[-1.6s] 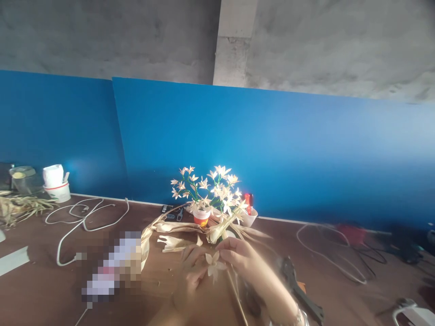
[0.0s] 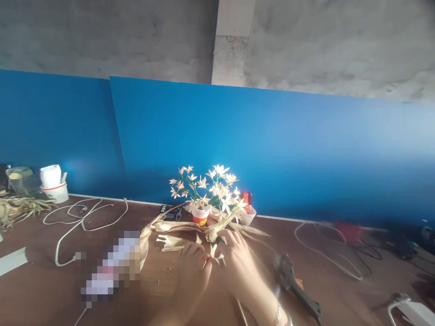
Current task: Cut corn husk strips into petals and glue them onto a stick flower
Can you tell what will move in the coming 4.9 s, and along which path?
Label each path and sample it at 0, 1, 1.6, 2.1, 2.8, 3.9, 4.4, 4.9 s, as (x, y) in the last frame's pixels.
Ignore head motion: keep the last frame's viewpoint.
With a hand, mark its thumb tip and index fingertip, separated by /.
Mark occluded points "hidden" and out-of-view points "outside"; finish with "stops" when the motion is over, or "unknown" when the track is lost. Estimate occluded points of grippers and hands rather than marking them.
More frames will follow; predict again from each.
corn husk flower: (213, 256) (208, 253) (208, 254) (199, 238) (199, 237) (207, 241) (214, 259) (215, 253)
dark-handled scissors: (249, 298) (249, 298) (249, 298) (252, 288) hidden (253, 275) (246, 286) (244, 296)
left hand: (204, 256)/(208, 265) (208, 252)/(213, 260) (212, 252)/(211, 260) (205, 243)/(205, 247) (204, 242)/(204, 248) (210, 248)/(209, 255) (208, 257)/(213, 259) (210, 254)/(210, 239)
right hand: (220, 258)/(217, 263) (221, 235)/(221, 248) (214, 251)/(216, 261) (258, 288)/(252, 281) unknown

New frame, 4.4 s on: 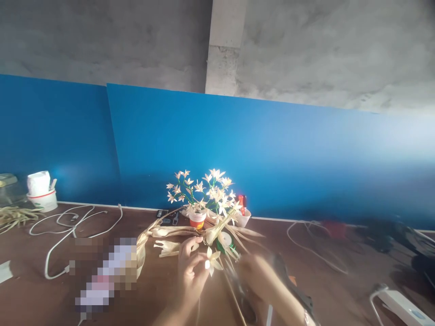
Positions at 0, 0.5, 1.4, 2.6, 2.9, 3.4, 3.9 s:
corn husk flower: (212, 261) (213, 255) (219, 260) (232, 245) (230, 248) (201, 261) (198, 257)
left hand: (206, 259)/(211, 261) (208, 256)/(208, 242) (210, 261)/(213, 266) (200, 249)/(199, 256) (192, 245)/(197, 253) (170, 237)/(174, 246) (177, 239)/(179, 246)
right hand: (239, 269)/(241, 278) (216, 254)/(220, 263) (220, 263)/(219, 270) (233, 242)/(234, 249) (233, 244)/(233, 251) (212, 261)/(207, 261) (221, 251)/(215, 255)

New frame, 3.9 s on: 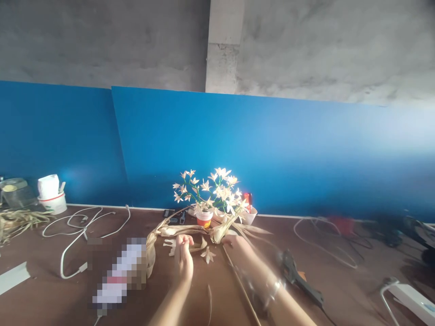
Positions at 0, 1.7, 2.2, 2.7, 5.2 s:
thin corn husk strip: hidden (223, 246) (210, 240) stops
left hand: (186, 238)/(189, 245) (215, 247)/(217, 251) (215, 242)/(220, 248) (215, 245)/(218, 246) (210, 242)/(215, 245)
right hand: (230, 249)/(224, 254) (236, 234)/(232, 237) (222, 249)/(216, 251) unknown

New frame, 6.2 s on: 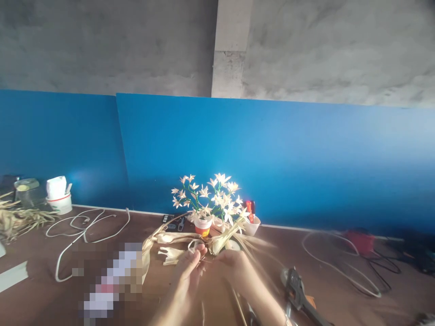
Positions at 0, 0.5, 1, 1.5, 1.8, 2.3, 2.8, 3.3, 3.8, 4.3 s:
thin corn husk strip: (203, 249) (210, 278) (214, 262) (213, 257) (211, 257) (211, 255) (211, 256) (210, 254) (211, 254) (210, 257)
left hand: (200, 250)/(201, 251) (226, 309)/(218, 302) (214, 263)/(214, 261) (213, 259)/(214, 258) (212, 259)/(210, 257) (212, 259)/(210, 254) (211, 257)/(207, 262) (212, 257)/(210, 266) (215, 261)/(213, 269) (215, 262)/(213, 271)
right hand: (213, 264)/(213, 268) (222, 295)/(217, 294) (214, 260)/(214, 269) (208, 260)/(216, 266) (209, 269)/(205, 276) (207, 263)/(209, 269) (212, 253)/(210, 265) (209, 257)/(210, 263) (209, 255)/(207, 264) (210, 258)/(210, 268)

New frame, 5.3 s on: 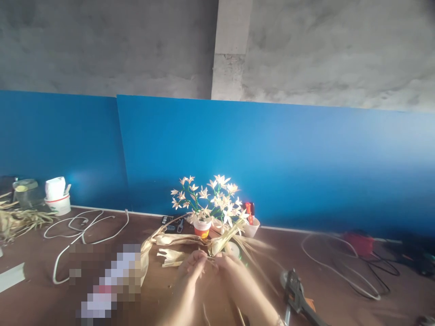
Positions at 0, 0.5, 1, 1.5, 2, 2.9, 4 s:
left hand: (208, 257)/(209, 259) (209, 259)/(212, 263) (206, 254)/(211, 262) (211, 260)/(212, 264) (202, 254)/(203, 257) (189, 251)/(182, 237) (220, 267)/(220, 267)
right hand: (214, 256)/(216, 264) (215, 259)/(219, 268) (215, 257)/(216, 262) (206, 261)/(212, 267) (209, 259)/(212, 261) (220, 261)/(219, 258) (222, 261)/(222, 256)

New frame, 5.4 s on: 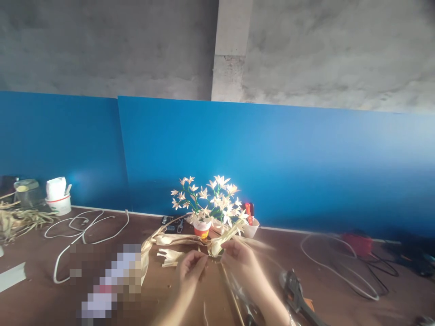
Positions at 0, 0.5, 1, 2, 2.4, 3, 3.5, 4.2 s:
left hand: (208, 256)/(207, 264) (216, 263)/(213, 270) (213, 266)/(214, 273) (212, 262)/(211, 268) (212, 262)/(206, 269) (211, 259)/(211, 272) (206, 257)/(208, 264) (198, 249)/(196, 257)
right hand: (222, 257)/(221, 252) (219, 284)/(214, 283) (215, 274)/(216, 277) (212, 269)/(206, 268) (211, 265)/(210, 273) (213, 265)/(213, 269) (215, 264)/(215, 271) (220, 264)/(215, 265)

